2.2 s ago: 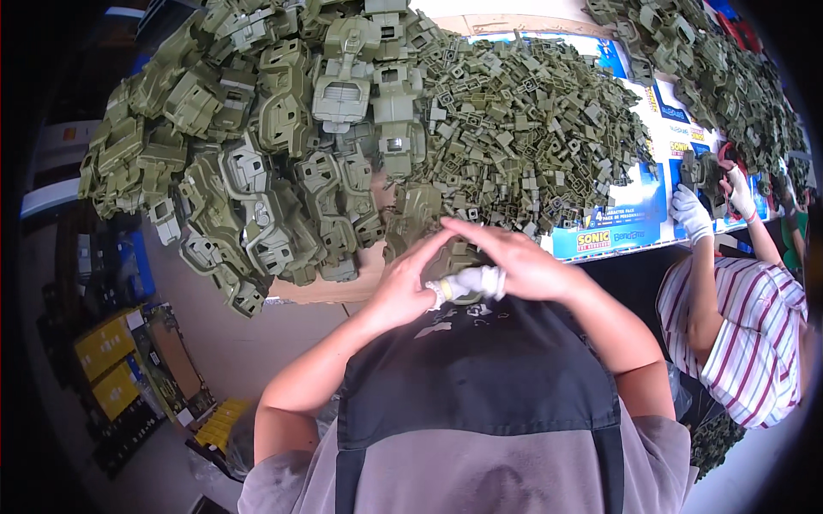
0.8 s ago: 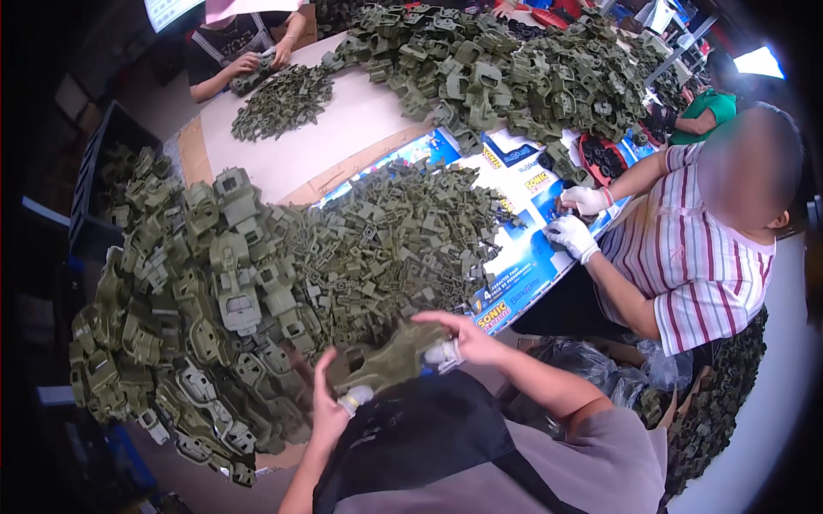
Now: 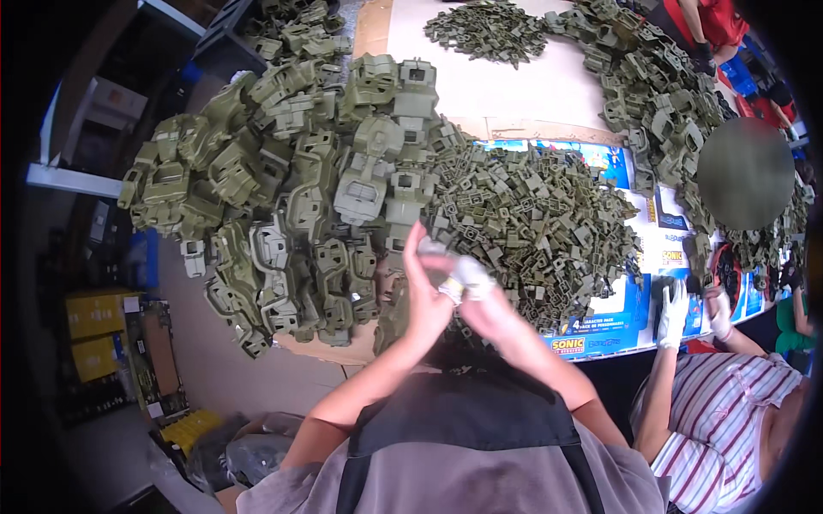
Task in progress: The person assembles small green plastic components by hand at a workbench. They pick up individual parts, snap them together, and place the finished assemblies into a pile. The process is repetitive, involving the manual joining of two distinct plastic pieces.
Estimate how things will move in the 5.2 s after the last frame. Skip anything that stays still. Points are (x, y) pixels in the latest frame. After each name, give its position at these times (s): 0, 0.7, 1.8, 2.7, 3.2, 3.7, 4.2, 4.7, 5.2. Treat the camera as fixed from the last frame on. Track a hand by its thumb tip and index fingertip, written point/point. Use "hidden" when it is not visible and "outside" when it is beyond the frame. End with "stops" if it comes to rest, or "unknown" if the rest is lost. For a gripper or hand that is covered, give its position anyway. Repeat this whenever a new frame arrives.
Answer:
green plastic car body shell: (373, 82) (358, 74) (389, 276) (415, 327) (418, 357) (402, 321) (416, 343) (414, 355) (376, 309)
green plastic car chassis: hidden hidden (451, 272) (441, 284) (434, 292) (434, 292) (434, 292) (434, 292) (467, 272)
left hand: (466, 276)/(411, 226) (386, 104)/(367, 50) (384, 321)/(380, 275) (427, 329)/(438, 292) (429, 369)/(442, 329) (394, 296)/(419, 293) (417, 305)/(440, 316) (415, 326)/(427, 322) (376, 296)/(379, 272)
right hand: (454, 263)/(431, 253) (476, 310)/(466, 291) (464, 315)/(476, 269) (483, 321)/(465, 301) (477, 352)/(458, 335) (536, 231)/(549, 229) (462, 382)/(443, 369) (447, 385)/(423, 378) (466, 322)/(484, 276)

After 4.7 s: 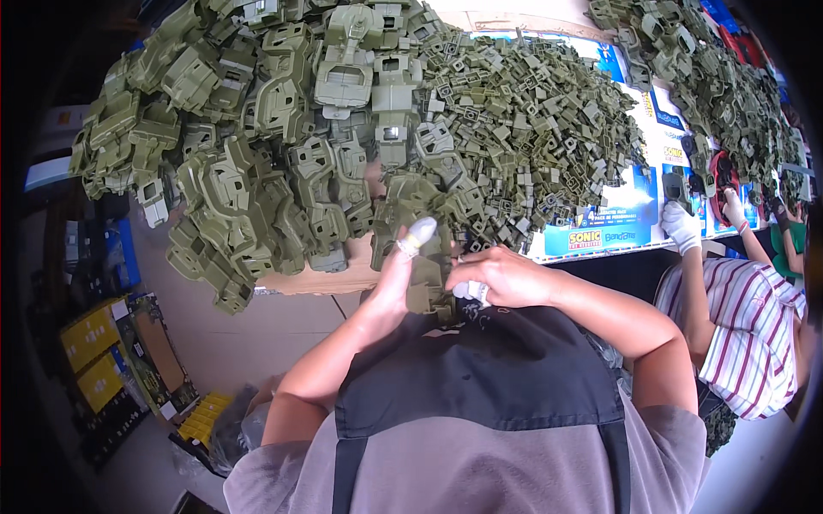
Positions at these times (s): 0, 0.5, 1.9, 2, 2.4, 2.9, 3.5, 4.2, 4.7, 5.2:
green plastic car body shell: (427, 257) (375, 206) (469, 264) (467, 264) (468, 263) (467, 264) (434, 250) (460, 206) (489, 224) (494, 214)
green plastic car chassis: (447, 173) (477, 146) hidden hidden hidden hidden hidden hidden hidden hidden
left hand: (422, 221)/(433, 220) (371, 191)/(369, 167) (457, 278)/(483, 231) (459, 277)/(482, 236) (455, 273)/(480, 226) (448, 276)/(473, 233) (425, 273)/(423, 213) (464, 243)/(406, 151) (428, 298)/(406, 185) (465, 238)/(436, 159)
right hand: (473, 287)/(444, 282) (480, 211)/(492, 158) (495, 272)/(481, 243) (494, 275)/(482, 246) (506, 274)/(497, 243) (481, 267)/(474, 231) (440, 267)/(426, 214) (480, 204)/(487, 132) (540, 241)/(544, 180) (537, 247)/(541, 193)

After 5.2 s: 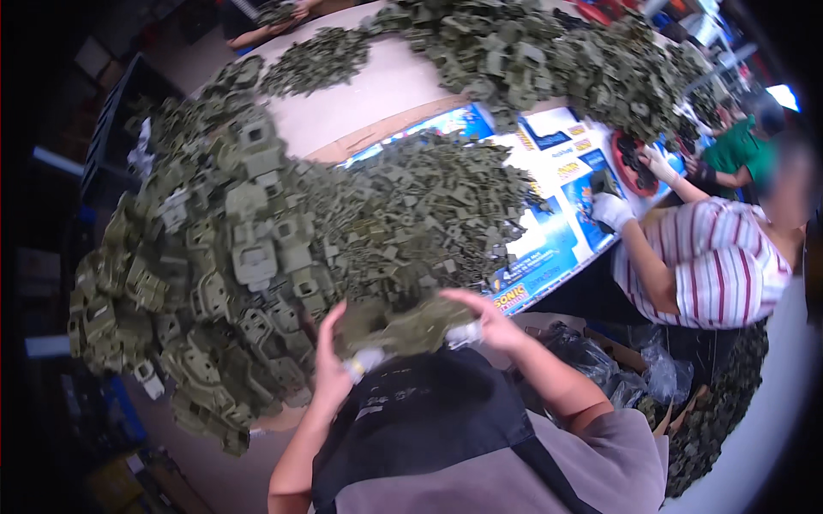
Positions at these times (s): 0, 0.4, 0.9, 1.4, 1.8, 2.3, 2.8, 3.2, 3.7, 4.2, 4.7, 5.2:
green plastic car body shell: (401, 329) (562, 138) hidden hidden hidden hidden hidden hidden hidden hidden hidden hidden
green plastic car body shell: hidden hidden (81, 356) (68, 275) (345, 315) (331, 345) (342, 352) (356, 358) (370, 371) (337, 344) (368, 361) (375, 370)
left hand: (384, 356)/(340, 303) (254, 359)/(205, 342) (98, 364)/(73, 373) (86, 314)/(57, 300) (375, 354)/(293, 315) (302, 338)/(336, 325) (323, 328)/(347, 303) (362, 344)/(361, 317) (387, 369)/(384, 339) (319, 328)/(329, 315) (355, 332)/(368, 325) (368, 337)/(370, 327)
right hand: (449, 340)/(438, 293) (583, 157)/(578, 155) (478, 201)/(463, 178) (439, 266)/(427, 236) (385, 353)/(370, 293) (426, 197)/(415, 187) (418, 199)/(401, 186) (403, 327)/(386, 317) (417, 349)/(397, 340) (434, 257)/(436, 243) (416, 386)/(390, 380) (420, 387)/(399, 388)

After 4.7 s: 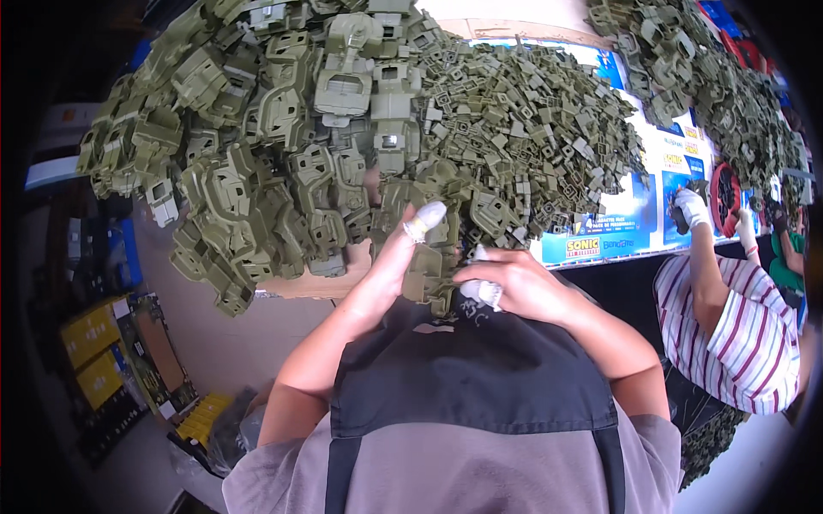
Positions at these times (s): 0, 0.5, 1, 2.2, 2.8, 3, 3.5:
green plastic car body shell: (431, 247) (432, 259) (380, 206) (479, 269) (462, 259) (448, 260) (454, 262)
green plastic car chassis: (478, 206) (478, 206) (471, 178) hidden hidden hidden hidden
left hand: (432, 207)/(443, 207) (443, 218)/(442, 211) (368, 189)/(369, 172) (458, 280)/(493, 232) (429, 283)/(427, 220) (433, 289)/(427, 232) (442, 281)/(445, 231)
right hand: (481, 293)/(457, 275) (480, 296)/(457, 289) (494, 223)/(503, 180) (501, 280)/(486, 243) (510, 268)/(513, 214) (444, 279)/(431, 228) (466, 265)/(435, 209)

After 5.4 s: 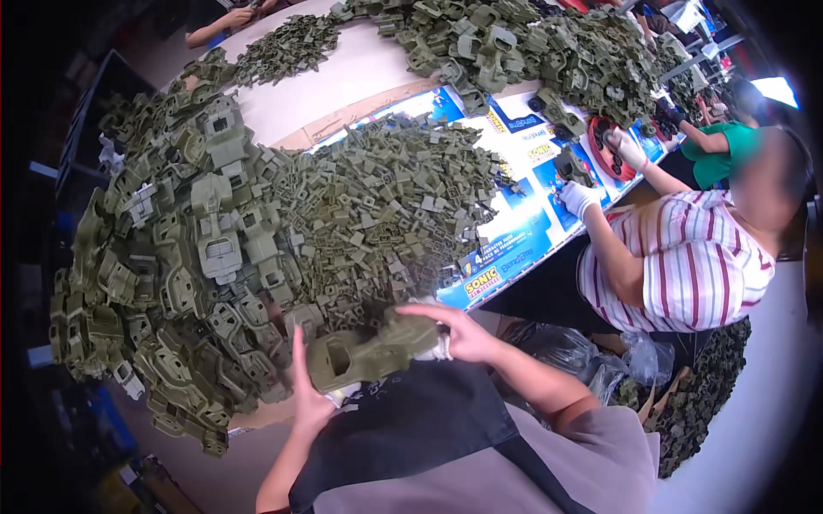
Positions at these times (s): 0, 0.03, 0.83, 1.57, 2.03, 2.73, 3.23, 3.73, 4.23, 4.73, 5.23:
green plastic car body shell: hidden hidden (70, 367) (167, 280) (293, 345) (304, 346) (322, 345) (333, 361) (303, 330) (318, 355) (328, 362)
left hand: (361, 385)/(293, 322) (365, 386)/(298, 324) (87, 388)/(70, 402) (153, 346)/(169, 319) (315, 387)/(276, 331) (288, 332)/(301, 305) (329, 333)/(324, 302) (353, 362)/(342, 319) (282, 312)/(289, 299) (296, 332)/(317, 319) (308, 328)/(327, 322)
right hand: (418, 350)/(399, 307) (419, 352)/(401, 311) (498, 131)/(495, 114) (302, 327)/(285, 252) (368, 349)/(338, 305) (398, 216)/(397, 205) (385, 310)/(363, 298) (376, 324)/(357, 319) (395, 220)/(378, 202) (407, 376)/(391, 367) (391, 372)/(366, 368)

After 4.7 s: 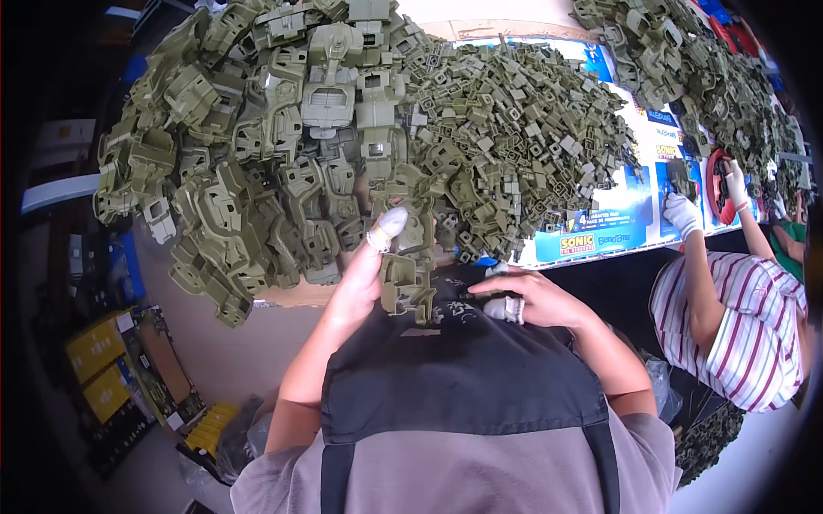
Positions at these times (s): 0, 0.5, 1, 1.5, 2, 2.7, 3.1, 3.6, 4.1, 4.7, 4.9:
green plastic car body shell: (408, 247) (415, 258) (423, 272) (370, 222) (393, 237) (414, 202) (400, 203) (462, 271) (461, 281) (455, 268) (438, 265)
green plastic car chassis: (473, 212) (473, 212) (473, 212) (473, 212) (464, 257) hidden hidden hidden hidden hidden hidden
left hand: (396, 212)/(419, 208) (412, 212)/(429, 215) (429, 227)/(431, 221) (354, 203)/(368, 188) (352, 205)/(408, 204) (420, 216)/(401, 191) (409, 216)/(388, 184) (447, 285)/(468, 232) (435, 289)/(471, 245) (430, 292)/(421, 226) (425, 293)/(425, 233)
right hand: (490, 306)/(476, 290) (486, 295)/(464, 280) (476, 301)/(450, 294) (484, 214)/(499, 185) (507, 280)/(505, 249) (451, 265)/(460, 210) (458, 257)/(446, 216) (500, 283)/(478, 248) (481, 288)/(472, 256) (514, 267)/(507, 227) (430, 285)/(421, 225)

